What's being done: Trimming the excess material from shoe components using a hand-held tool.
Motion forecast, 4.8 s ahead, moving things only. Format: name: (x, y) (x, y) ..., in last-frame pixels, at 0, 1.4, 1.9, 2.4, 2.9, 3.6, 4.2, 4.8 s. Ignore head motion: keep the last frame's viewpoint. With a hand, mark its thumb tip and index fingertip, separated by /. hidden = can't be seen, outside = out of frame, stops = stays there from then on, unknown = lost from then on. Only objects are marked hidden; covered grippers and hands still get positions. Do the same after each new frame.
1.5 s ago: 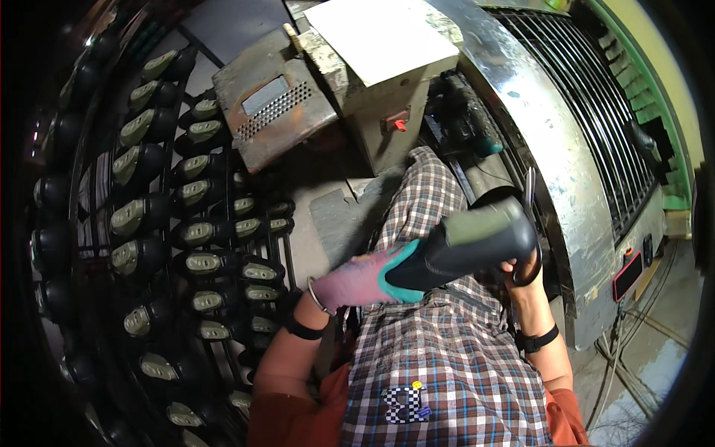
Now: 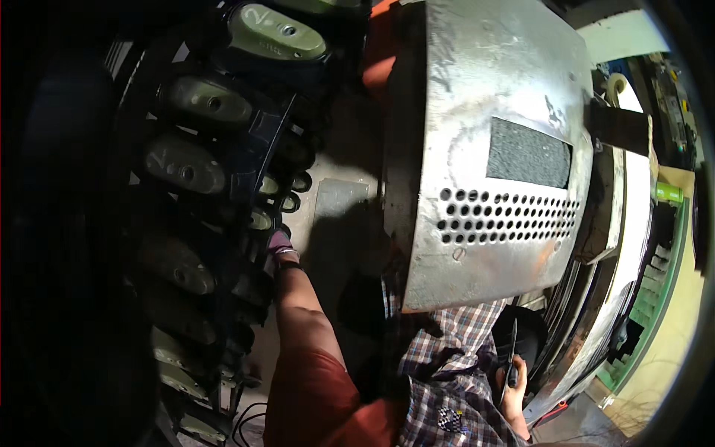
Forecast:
black shoe on green last: (266, 220) hidden hidden hidden hidden (283, 252) stops
black shoe on green last: (620, 340) (620, 340) (611, 344) (603, 383) (519, 388) (493, 386) stops
large black-handled scissors: (512, 358) (514, 404) (502, 423) (528, 407) (524, 407) (492, 409) (496, 408) (492, 387)
silver pen: hidden hidden hidden (525, 416) (522, 416) (496, 420) (501, 420) (506, 390)
left hand: (271, 226)/(262, 227) (601, 335)/(620, 321) (598, 327)/(608, 322) (594, 369)/(584, 359) (477, 400)/(471, 383) (446, 409)/(449, 382) (447, 410)/(452, 383) (449, 415)/(453, 387)
right hand: (498, 374)/(510, 360) (502, 413)/(516, 411) (503, 418)/(509, 414) (518, 413)/(532, 412) (514, 418)/(529, 403) (484, 426)/(486, 407) (489, 425)/(491, 405) (494, 405)/(503, 390)

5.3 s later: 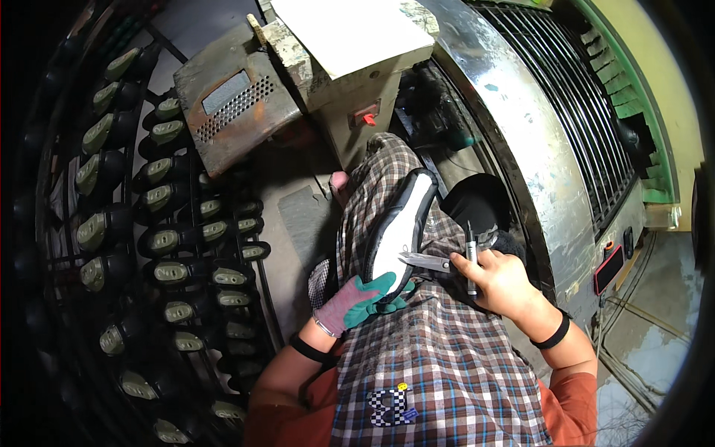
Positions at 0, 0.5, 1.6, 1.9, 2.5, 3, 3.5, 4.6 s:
black shoe on green last: (401, 236) (406, 236) (408, 235) (406, 234) (410, 258) (306, 255) (286, 289) hidden
large black-handled scissors: (447, 266) (439, 258) (447, 272) (427, 265) (457, 255) (386, 246) (459, 228) (540, 247)
silver pen: (471, 259) (464, 258) (465, 258) (446, 274) (473, 269) (406, 252) (470, 233) (547, 252)
left hand: (386, 289)/(400, 266) (391, 292)/(401, 267) (397, 297)/(403, 268) (390, 291)/(403, 274) (365, 262)/(348, 228) (294, 260)/(315, 248) (279, 282)/(284, 282) (318, 219)/(316, 215)
right hand: (476, 287)/(457, 258) (468, 280)/(450, 251) (481, 285)/(454, 268) (432, 282)/(431, 256) (456, 265)/(453, 246) (383, 268)/(380, 239) (454, 243)/(458, 218) (535, 256)/(544, 232)

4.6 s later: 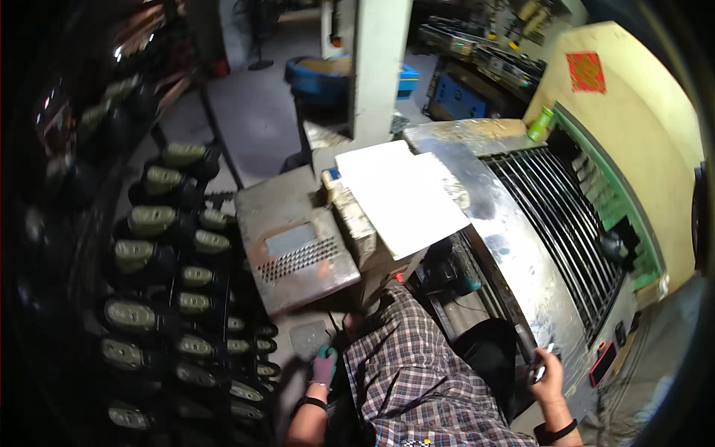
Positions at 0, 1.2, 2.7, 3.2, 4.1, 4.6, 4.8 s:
black shoe on green last: (613, 246) (613, 246) (443, 374) (433, 370) stops
large black-handled scissors: (536, 364) (551, 402) (479, 384) (454, 393) (463, 395) stops
silver pen: (542, 367) hidden (496, 393) (474, 399) (483, 389) (484, 385) (482, 381)
left hand: (334, 353)/(330, 348) (593, 256)/(600, 228) (404, 383)/(437, 384) (397, 382)/(424, 381) (414, 393)/(418, 377) (400, 378)/(429, 381) (401, 384)/(427, 385)
right hand: (532, 372)/(539, 352) (540, 408)/(550, 392) (481, 402)/(471, 385) (459, 410)/(448, 391) (483, 407)/(473, 389) (494, 404)/(475, 387) (489, 401)/(471, 386)

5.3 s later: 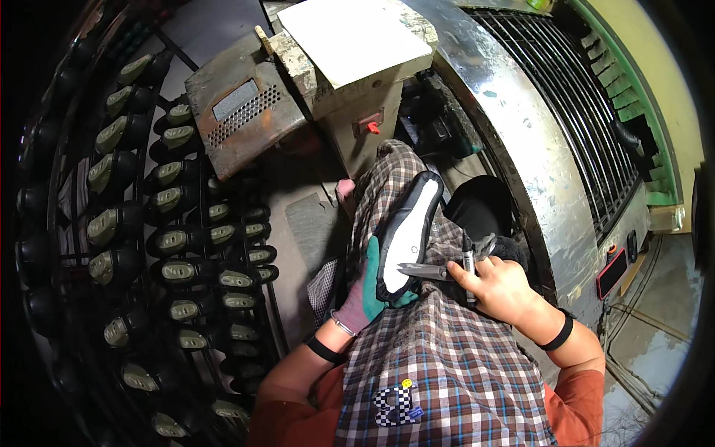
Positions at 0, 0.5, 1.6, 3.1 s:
black shoe on green last: (409, 237) (412, 238) (393, 250) (287, 326)
large black-handled scissors: (446, 273) (450, 274) (439, 243) (476, 230)
silver pen: (468, 267) (474, 266) (458, 254) (491, 245)
left hand: (389, 249)/(405, 242) (387, 275)/(411, 241) (399, 266)/(395, 243) (279, 316)/(279, 320)
right hand: (479, 289)/(452, 266) (489, 290)/(457, 267) (437, 270)/(435, 246) (466, 253)/(476, 225)

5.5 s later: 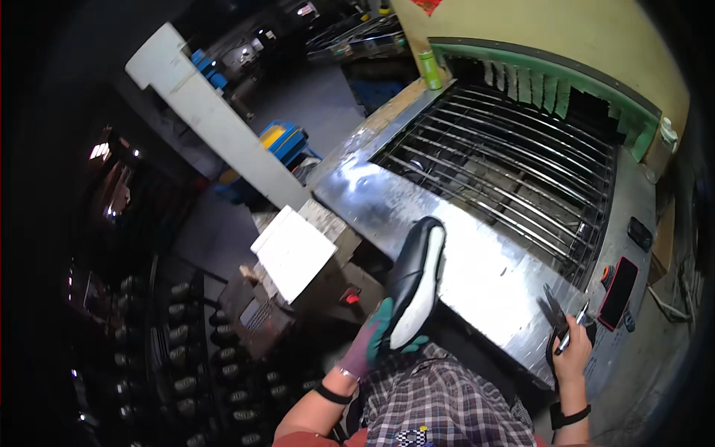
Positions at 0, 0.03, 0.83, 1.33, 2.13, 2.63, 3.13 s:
black shoe on green last: (414, 284) (400, 297) (366, 376) (381, 374) (368, 376) (369, 376) (393, 367)
large black-handled scissors: (557, 318) (554, 319) (392, 388) (395, 386) (415, 384) (412, 391) (412, 380)
silver pen: (571, 331) (568, 328) (414, 393) (414, 391) (431, 378) (427, 384) (427, 382)
left hand: (391, 304)/(414, 300) (372, 319)/(398, 315) (357, 408)/(370, 379) (362, 384)/(392, 379) (357, 383)/(388, 385) (359, 383)/(385, 381) (384, 379)/(406, 371)
right hand: (557, 341)/(566, 319) (556, 340)/(564, 317) (397, 403)/(393, 389) (397, 401)/(394, 387) (445, 395)/(416, 379) (440, 400)/(412, 385) (426, 386)/(409, 373)

